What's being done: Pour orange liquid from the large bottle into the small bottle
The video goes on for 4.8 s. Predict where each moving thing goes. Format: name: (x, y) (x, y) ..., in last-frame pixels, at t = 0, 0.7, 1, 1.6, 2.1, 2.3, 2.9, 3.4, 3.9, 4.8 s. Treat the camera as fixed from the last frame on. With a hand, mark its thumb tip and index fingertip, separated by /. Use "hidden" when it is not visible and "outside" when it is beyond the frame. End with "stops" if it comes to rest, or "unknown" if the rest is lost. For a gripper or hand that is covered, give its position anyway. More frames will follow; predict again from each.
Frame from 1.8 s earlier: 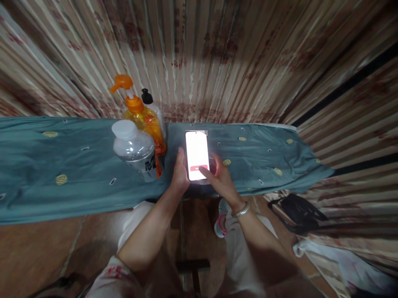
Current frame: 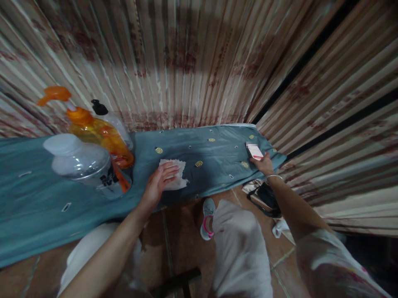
smartphone: (254, 151) (254, 150) (248, 157) stops
large clear plastic bottle: (89, 167) (89, 167) (89, 167) (103, 170) (109, 166) stops
white bottle cap: (61, 144) (61, 144) (61, 144) (64, 150) (71, 146) (72, 146) (72, 149) (68, 147) stops
left hand: (163, 164)/(173, 165) (168, 181)/(171, 176) (161, 189)/(163, 193) (121, 177)/(77, 159) (128, 173)/(98, 158) stops
right hand: (249, 159)/(266, 153) (244, 155)/(254, 149) (208, 164)/(206, 163) (56, 139)/(100, 133) (66, 149)/(101, 140) (67, 149)/(103, 142) (80, 158)/(97, 145) (78, 163)/(84, 145) (62, 158)/(86, 138) (66, 157)/(87, 141)

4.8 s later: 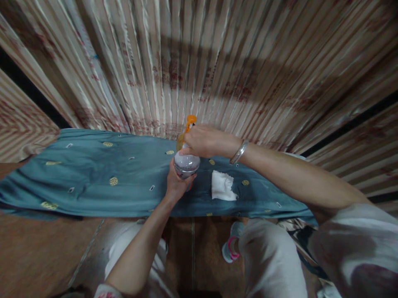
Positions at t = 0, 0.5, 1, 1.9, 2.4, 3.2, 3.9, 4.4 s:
white bottle cap: (186, 147) (187, 147) hidden hidden hidden (195, 192) hidden hidden
left hand: (195, 174)/(179, 157) (195, 174)/(179, 158) (195, 174)/(179, 158) (193, 174)/(179, 160) (194, 173)/(177, 160) (195, 174)/(177, 159) (191, 176)/(171, 155) (163, 163)/(156, 153)
right hand: (180, 153)/(187, 145) (186, 154)/(187, 147) (191, 153)/(184, 150) (193, 171)/(190, 165) (219, 195)/(217, 188) (194, 197)/(194, 192) (169, 210)/(165, 206) (155, 200)/(150, 194)

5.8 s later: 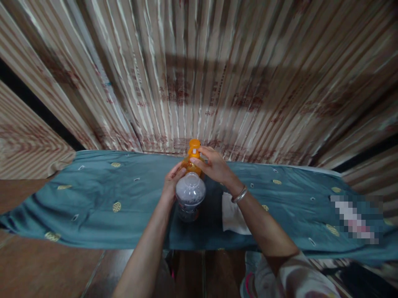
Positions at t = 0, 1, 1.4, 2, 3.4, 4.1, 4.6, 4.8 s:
orange pump dispenser: (195, 150) (197, 150) (197, 150) (196, 149) (196, 149) (209, 129) (234, 96) (238, 96)
right hand: (190, 159)/(191, 155) (188, 159)/(196, 153) (190, 159)/(198, 153) (192, 158)/(192, 155) (190, 160)/(196, 152) (200, 142)/(201, 132) (216, 115)/(219, 101) (218, 115)/(221, 103)

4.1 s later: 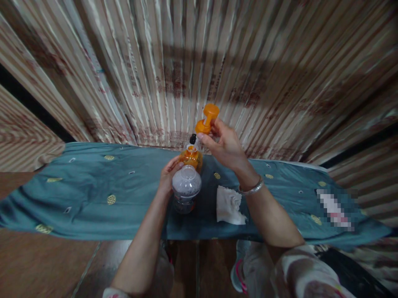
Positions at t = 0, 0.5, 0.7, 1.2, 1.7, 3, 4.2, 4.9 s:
orange soap bottle: (191, 159) (191, 159) (191, 159) (190, 159) (189, 159) (189, 158) hidden (260, 167)
orange pump dispenser: (206, 121) (234, 84) (240, 82) hidden (254, 153) (251, 174) (251, 174) hidden
left hand: (184, 162)/(182, 157) (184, 162)/(182, 157) (184, 162)/(182, 157) (183, 162)/(180, 157) (181, 163)/(177, 157) (176, 190)/(166, 165) (221, 238)/(231, 236) (224, 194)/(223, 183)
right hand: (197, 135)/(198, 125) (214, 107)/(217, 93) (217, 107)/(219, 95) (290, 89)/(288, 90) (250, 154)/(248, 145) (208, 183)/(211, 164) unknown

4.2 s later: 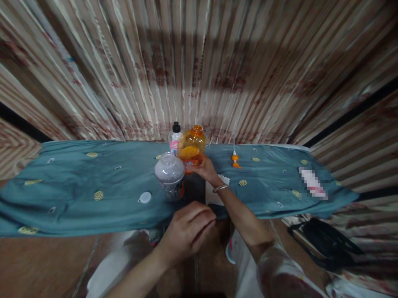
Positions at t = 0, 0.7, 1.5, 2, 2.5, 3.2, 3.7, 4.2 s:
orange soap bottle: hidden (239, 150) (255, 147) (244, 151) (255, 149) (230, 160) (228, 162) (227, 165)
white paper tissue: (215, 192) (218, 190) (220, 179) (219, 185) stops
left hand: (205, 218)/(214, 215) (214, 180)/(212, 171) (222, 199)/(227, 195) (204, 181)/(210, 180) unknown

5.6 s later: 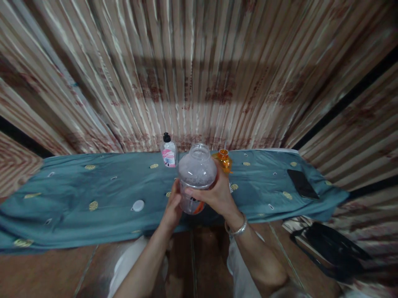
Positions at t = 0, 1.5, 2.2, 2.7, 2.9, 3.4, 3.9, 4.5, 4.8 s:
large clear plastic bottle: (196, 180) (180, 179) (184, 181) (182, 181) (182, 181) (181, 181) (183, 181) (181, 178) (181, 174)
orange soap bottle: (223, 162) (214, 171) stops
left hand: (183, 193)/(188, 179) (162, 190)/(169, 186) (163, 192)/(170, 189) (162, 191)/(166, 187) (160, 190)/(163, 188) (161, 192)/(164, 187) (160, 191)/(161, 189) (158, 191)/(159, 184) (158, 185)/(158, 180)
right hand: (185, 189)/(200, 157) (208, 181)/(215, 168) (209, 178)/(219, 164) (211, 177)/(221, 163) (208, 178)/(219, 164) (207, 182)/(215, 165) (206, 186)/(211, 162) (207, 184)/(210, 162) (207, 182)/(211, 159)

